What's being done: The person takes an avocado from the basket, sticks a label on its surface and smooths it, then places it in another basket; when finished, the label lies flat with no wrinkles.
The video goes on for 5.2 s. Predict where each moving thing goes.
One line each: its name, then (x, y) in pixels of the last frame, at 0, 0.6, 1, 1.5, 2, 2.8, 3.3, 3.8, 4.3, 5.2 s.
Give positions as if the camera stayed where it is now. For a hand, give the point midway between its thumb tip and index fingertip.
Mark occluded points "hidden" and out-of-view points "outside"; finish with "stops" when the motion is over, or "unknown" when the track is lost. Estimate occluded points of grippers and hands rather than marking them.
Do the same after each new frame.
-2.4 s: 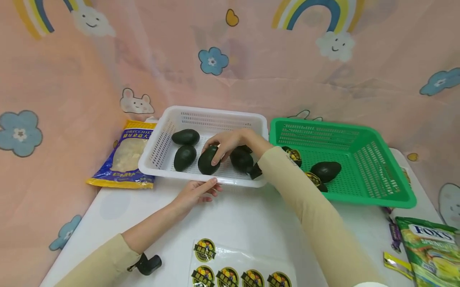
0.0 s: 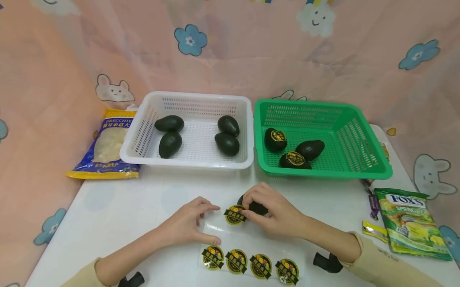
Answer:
dark green avocado: (252, 205) (252, 205) (253, 203) (254, 203) (262, 208) (275, 152) stops
dark green avocado: (227, 143) (227, 143) (227, 143) (227, 143) (227, 143) (227, 143) (227, 143) (227, 146) (204, 151) (230, 168)
round black and yellow label: (235, 214) (253, 205) (253, 203) (252, 202) (257, 207) (278, 149) stops
left hand: (223, 226) (244, 206) (247, 205) (252, 202) (266, 209) (287, 183) (212, 171) stops
right hand: (245, 215) (264, 205) (263, 202) (262, 203) (284, 178) (281, 181) (217, 143) (218, 136) (204, 149) (229, 170)

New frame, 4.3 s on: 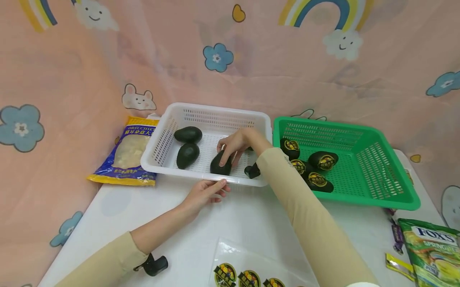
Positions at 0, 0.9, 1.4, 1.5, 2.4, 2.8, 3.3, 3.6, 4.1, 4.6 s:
dark green avocado: (221, 163) (253, 183) (274, 224) (275, 225) (282, 239) (288, 251) (288, 251) (288, 251) (283, 254) (270, 224)
round black and yellow label: outside outside outside outside (293, 285) (267, 241) (267, 235) (270, 220) (278, 251) (277, 224)
round black and yellow label: (274, 284) (274, 284) (274, 284) (274, 284) (264, 283) (241, 252) (240, 242) (216, 234) (205, 230) (205, 230)
round black and yellow label: (249, 280) (249, 280) (249, 280) (249, 280) outside (214, 263) (215, 250) (192, 238) (184, 228) (184, 228)
white sticker backing sheet: (262, 269) (262, 269) (262, 269) (262, 269) (252, 285) (231, 258) (230, 245) (211, 232) (204, 224) (204, 224)
left hand: (229, 186) (228, 185) (231, 187) (249, 211) (268, 277) (243, 249) (242, 237) (221, 228) (265, 257) (264, 231)
right hand: (221, 161) (249, 184) (266, 224) (267, 223) (268, 224) (271, 234) (270, 229) (277, 218) (282, 244) (281, 220)

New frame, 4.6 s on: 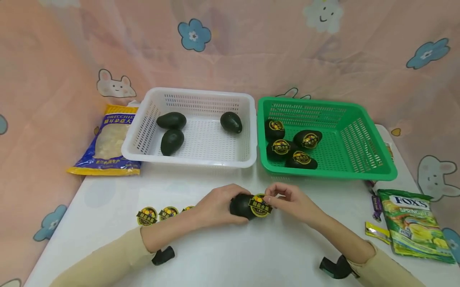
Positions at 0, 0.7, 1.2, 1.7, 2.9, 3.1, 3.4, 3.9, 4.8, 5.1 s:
dark green avocado: (249, 206) (248, 203) (250, 203) (250, 204) (318, 155) stops
dark green avocado: (231, 123) (231, 123) (231, 123) (231, 123) (231, 123) (231, 123) (231, 123) (230, 124) (213, 142) (240, 166)
round black and yellow label: (260, 205) (249, 205) (249, 204) (251, 204) hidden hidden hidden hidden hidden hidden
left hand: (250, 212) (253, 204) (250, 205) (254, 207) (260, 166) (233, 182) (215, 168) stops
right hand: (266, 201) (254, 200) (256, 206) (261, 198) (279, 182) (262, 184) (221, 131) (220, 112) (206, 144) (231, 170)

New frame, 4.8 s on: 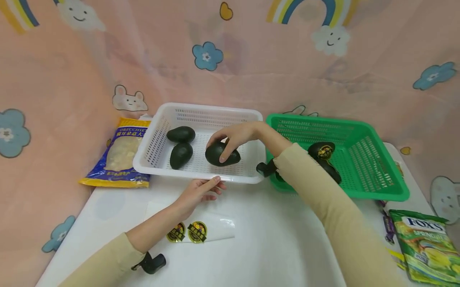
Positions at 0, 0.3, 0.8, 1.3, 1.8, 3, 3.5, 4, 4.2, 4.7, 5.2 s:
dark green avocado: (222, 155) (250, 180) (258, 221) (258, 217) (257, 219) (260, 215) (260, 215) (260, 215) (261, 215) (260, 214) (262, 218)
round black and yellow label: (197, 231) (197, 231) (197, 231) (197, 231) (206, 246) (251, 231) (256, 224) (259, 215) (259, 215) (258, 213) (259, 217)
round black and yellow label: (175, 232) (175, 232) (175, 232) (175, 232) (182, 244) (213, 264) (215, 260) stops
white sticker backing sheet: (191, 227) (191, 227) (191, 227) (191, 227) (198, 239) (224, 258) (230, 255) stops
left hand: (224, 183) (223, 183) (223, 182) (216, 208) (206, 233) (243, 240) (250, 223) (251, 218) (249, 220) (261, 217) (267, 221)
right hand: (216, 157) (241, 184) (253, 224) (253, 219) (244, 224) (259, 229) (263, 217) (271, 217) (270, 217) (265, 217) (287, 192)

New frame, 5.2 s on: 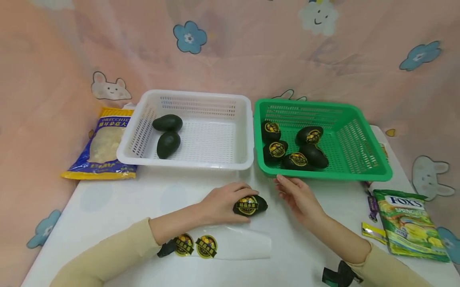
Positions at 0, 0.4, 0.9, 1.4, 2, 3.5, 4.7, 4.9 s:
dark green avocado: (250, 206) (292, 150) (300, 138) (292, 140) stops
dark green avocado: (168, 144) (168, 144) (168, 144) (168, 144) (168, 144) (232, 170) (257, 207) (256, 208)
round black and yellow label: (247, 205) (288, 149) hidden hidden hidden hidden hidden hidden
left hand: (256, 208) (296, 158) (300, 156) (207, 174) (198, 172) (198, 172) (207, 187) (207, 228)
right hand: (276, 179) (281, 179) (280, 180) (231, 183) (170, 132) (227, 172) (249, 206) (249, 202)

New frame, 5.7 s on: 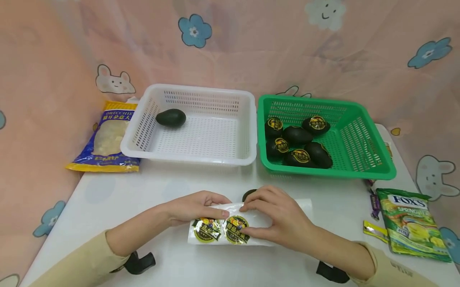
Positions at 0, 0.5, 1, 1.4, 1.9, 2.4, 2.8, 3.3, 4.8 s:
dark green avocado: (254, 197) (254, 197) (254, 197) (254, 197) (254, 197) (259, 199) (259, 198) (259, 201) (306, 137)
round black and yellow label: (236, 230) (238, 229) (248, 213) (252, 209) (252, 192) (257, 199) (257, 198) (256, 200) hidden
white sticker backing sheet: (248, 223) (248, 222) (242, 245) (248, 250) stops
left hand: (233, 216) (236, 210) (235, 227) (240, 211) (242, 194) (248, 203) (247, 200) (259, 199) (301, 143)
right hand: (242, 225) (241, 226) (256, 211) (258, 205) (266, 195) (271, 199) (272, 199) (265, 200) (290, 175)

